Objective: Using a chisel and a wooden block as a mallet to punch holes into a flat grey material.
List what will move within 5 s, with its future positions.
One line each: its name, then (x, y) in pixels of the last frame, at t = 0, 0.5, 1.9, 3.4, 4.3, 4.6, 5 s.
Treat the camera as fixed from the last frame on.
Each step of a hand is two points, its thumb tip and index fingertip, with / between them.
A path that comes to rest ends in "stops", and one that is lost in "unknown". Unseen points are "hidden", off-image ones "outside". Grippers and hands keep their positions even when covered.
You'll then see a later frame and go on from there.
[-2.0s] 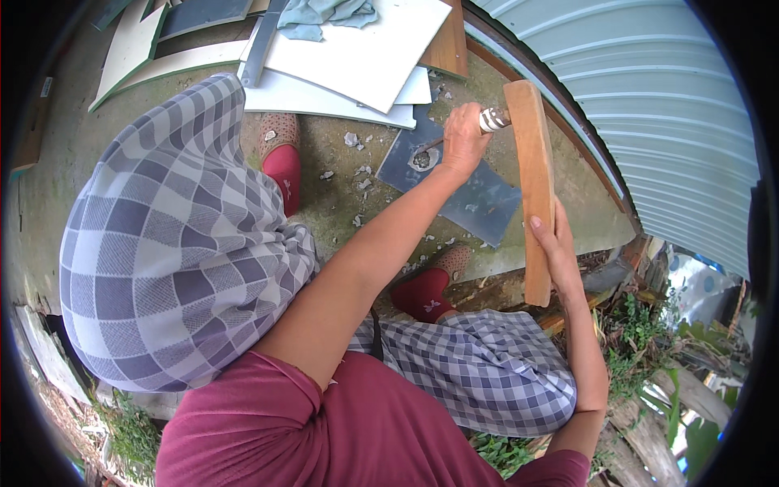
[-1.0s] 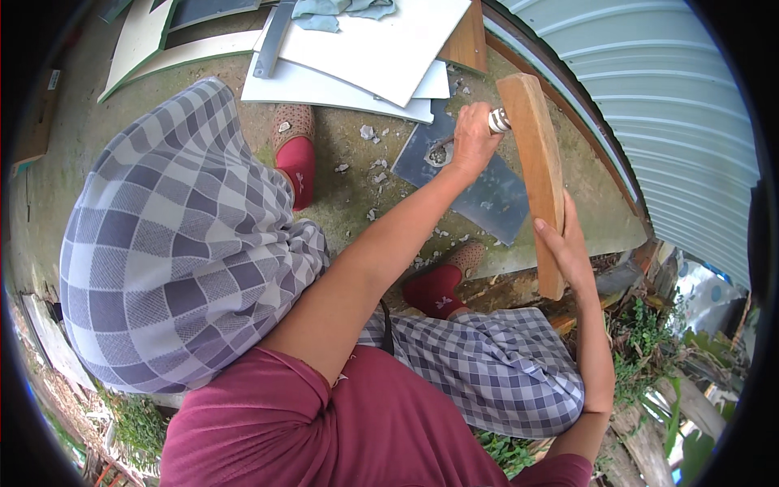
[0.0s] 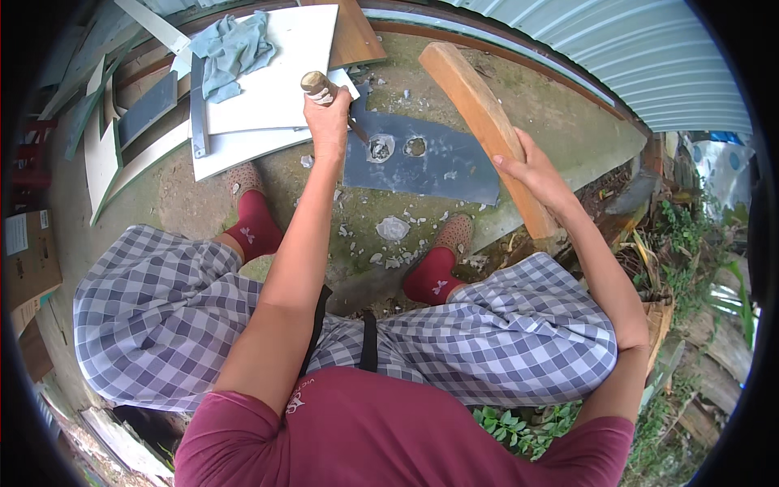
wooden-handled chisel with white tape: (335, 105) (339, 110) (364, 108) (364, 102) (368, 105) (375, 106) (381, 104)
curved wooden block: (492, 129) (493, 139) (503, 141) (461, 70) (486, 85) (487, 77) (483, 66)
left hand: (350, 89)/(338, 89) (351, 92)/(340, 93) (385, 93)/(370, 86) (384, 87)/(371, 80) (392, 93)/(380, 96) (398, 99)/(387, 98) (408, 100)/(394, 93)
right hand: (497, 158)/(508, 132) (498, 164)/(511, 139) (510, 71)/(491, 52) (472, 105)/(468, 41) (488, 87)/(486, 47) (501, 98)/(490, 50) (500, 105)/(490, 49)

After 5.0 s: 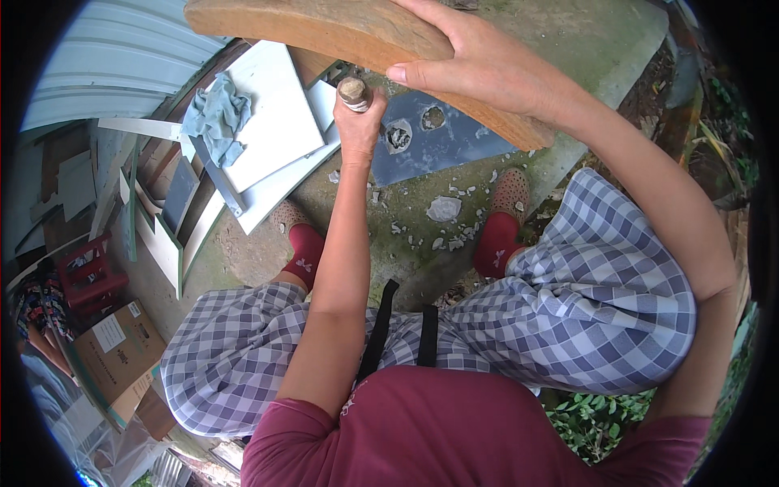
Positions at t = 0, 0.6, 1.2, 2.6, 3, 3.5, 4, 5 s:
wooden-handled chisel with white tape: (360, 105) (368, 101) (376, 98) (376, 82) (374, 93) (372, 94) (362, 107) (327, 111)
curved wooden block: (377, 43) (390, 87) (417, 75) (450, 10) (415, 70) (426, 73) (488, 114) (481, 112)
left hand: (383, 87)/(367, 86) (392, 82)/(373, 70) (399, 84)/(383, 76) (397, 78)/(383, 70) (396, 80)/(383, 72) (392, 85)/(378, 77) (381, 94)/(371, 95) (316, 88)/(308, 93)
right hand: (410, 83)/(386, 11) (413, 119)/(408, 63) (414, 101)/(402, 37) (395, 44)/outside (424, 93)/(424, 35) (441, 102)/(438, 45) (503, 155)/(517, 118) (494, 156)/(511, 121)

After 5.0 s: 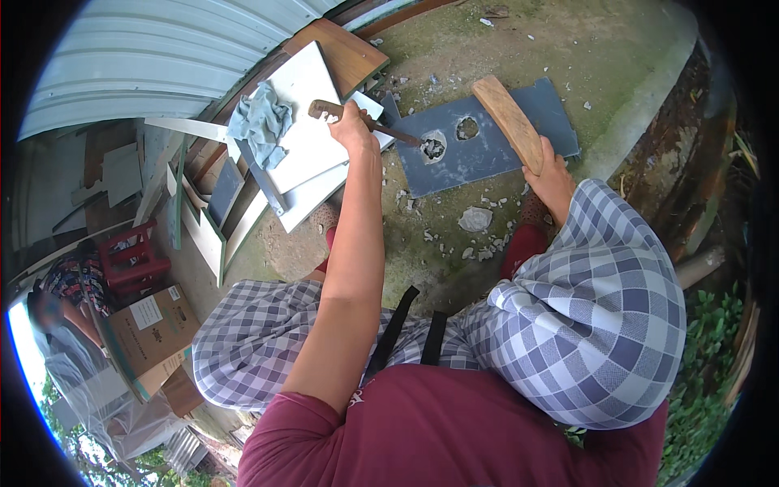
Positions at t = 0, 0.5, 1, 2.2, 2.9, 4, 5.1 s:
wooden-handled chisel with white tape: (363, 123) (363, 121) (379, 130) (376, 131) (380, 132) (384, 135) (383, 147)
curved wooden block: (514, 124) (512, 124) hidden (514, 124) (515, 124) (533, 132) (515, 123)
left hand: (352, 101)/(345, 105) (361, 92)/(347, 100) (353, 106)/(350, 115) (379, 107)/(354, 109) (386, 111)/(370, 116) (390, 117)/(373, 122) (389, 127)/(386, 134)

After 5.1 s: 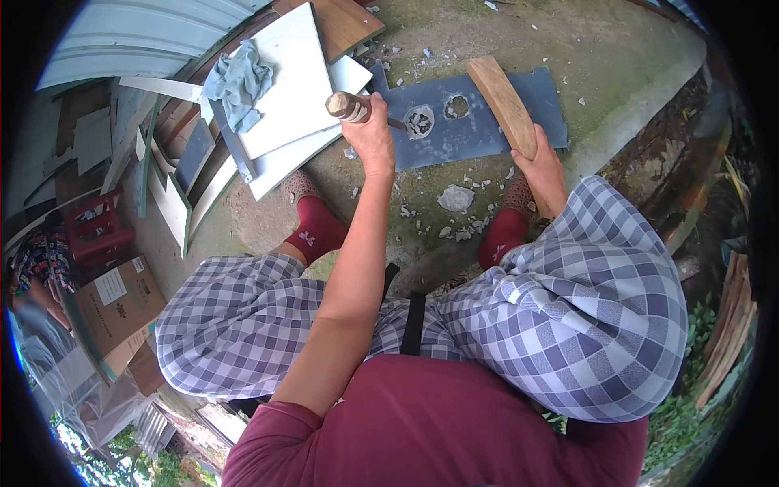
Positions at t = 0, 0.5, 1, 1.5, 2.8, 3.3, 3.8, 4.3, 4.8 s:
wooden-handled chisel with white tape: (368, 114) (363, 118) (358, 120) (352, 124) stops
curved wooden block: (506, 107) (324, 17) (275, 53) (243, 34) (337, 19) (353, 30) (297, 58) (290, 60) (333, 24)
left hand: (376, 94)/(373, 101) (376, 98)/(373, 107) (386, 98)/(371, 96) (364, 99)/(354, 96) (349, 97)/(350, 102) (352, 97)/(352, 103) (372, 103)/(352, 99) (369, 101)/(359, 99) (351, 101)/(350, 106)
right hand: (516, 153)/(538, 123) (393, 76)/outside (328, 102)/(280, 4) (306, 88)/(281, 0) (344, 53)/outside (355, 89)/outside (335, 112)/(272, 5) (331, 117)/(278, 48) (322, 69)/outside

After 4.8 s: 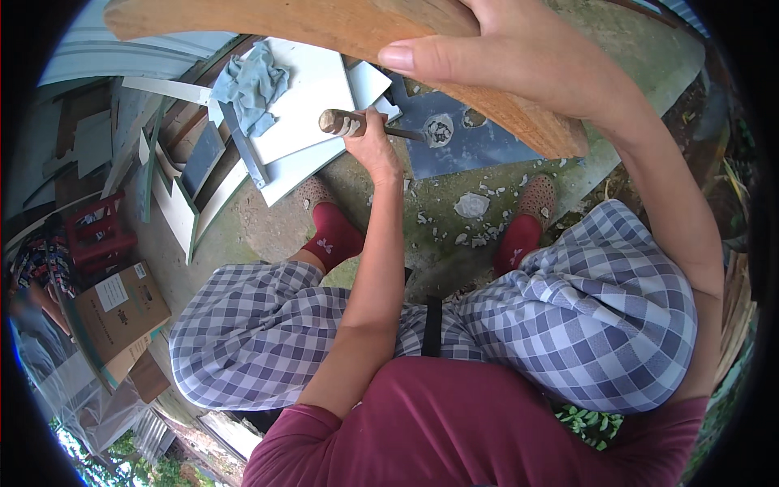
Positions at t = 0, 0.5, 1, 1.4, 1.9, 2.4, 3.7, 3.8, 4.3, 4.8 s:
wooden-handled chisel with white tape: (365, 128) (377, 124) (373, 129) (387, 124) (390, 127) (386, 126) (405, 146) (400, 144) (376, 126) (419, 149)
curved wooden block: (396, 30) (548, 104) (528, 104) (505, 66) (401, 97) (412, 91) (566, 122) (566, 126) (567, 118) (541, 105)
left hand: (370, 108)/(369, 112) (382, 99)/(379, 112) (377, 105)/(373, 115) (401, 106)/(388, 111) (410, 108)/(388, 103) (405, 108)/(389, 109) (419, 137)/(409, 139) (415, 133)/(406, 135) (392, 113)/(383, 116) (437, 151)/(425, 149)
right hand: (399, 77)/outside (533, 91)/(529, 43) (524, 116)/(520, 61) (500, 132)/outside (431, 141)/(382, 64) (447, 126)/(402, 55) (562, 128)/(567, 126) (563, 134)/(567, 132) (564, 131)/(568, 124) (544, 123)/(557, 104)

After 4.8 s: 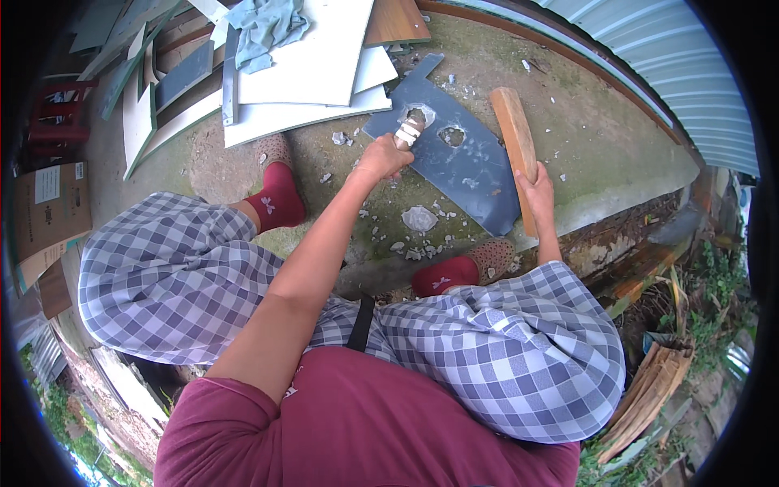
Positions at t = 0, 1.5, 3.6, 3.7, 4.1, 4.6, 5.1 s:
wooden-handled chisel with white tape: (393, 149) (343, 84) (372, 5) (375, 3) (469, 20) (439, 56) (421, 58)
curved wooden block: (521, 156) (479, 161) (497, 187) (496, 187) (493, 189) stops
left hand: (409, 157)/(398, 151) (365, 59)/(354, 63) outside outside (502, 23)/(482, 14) (464, 50)/(447, 44) (442, 45)/(426, 39)
right hand: (517, 172)/(536, 161) (488, 200)/(514, 179) (485, 223)/(511, 215) (485, 223)/(512, 216) (481, 229)/(509, 222) stops

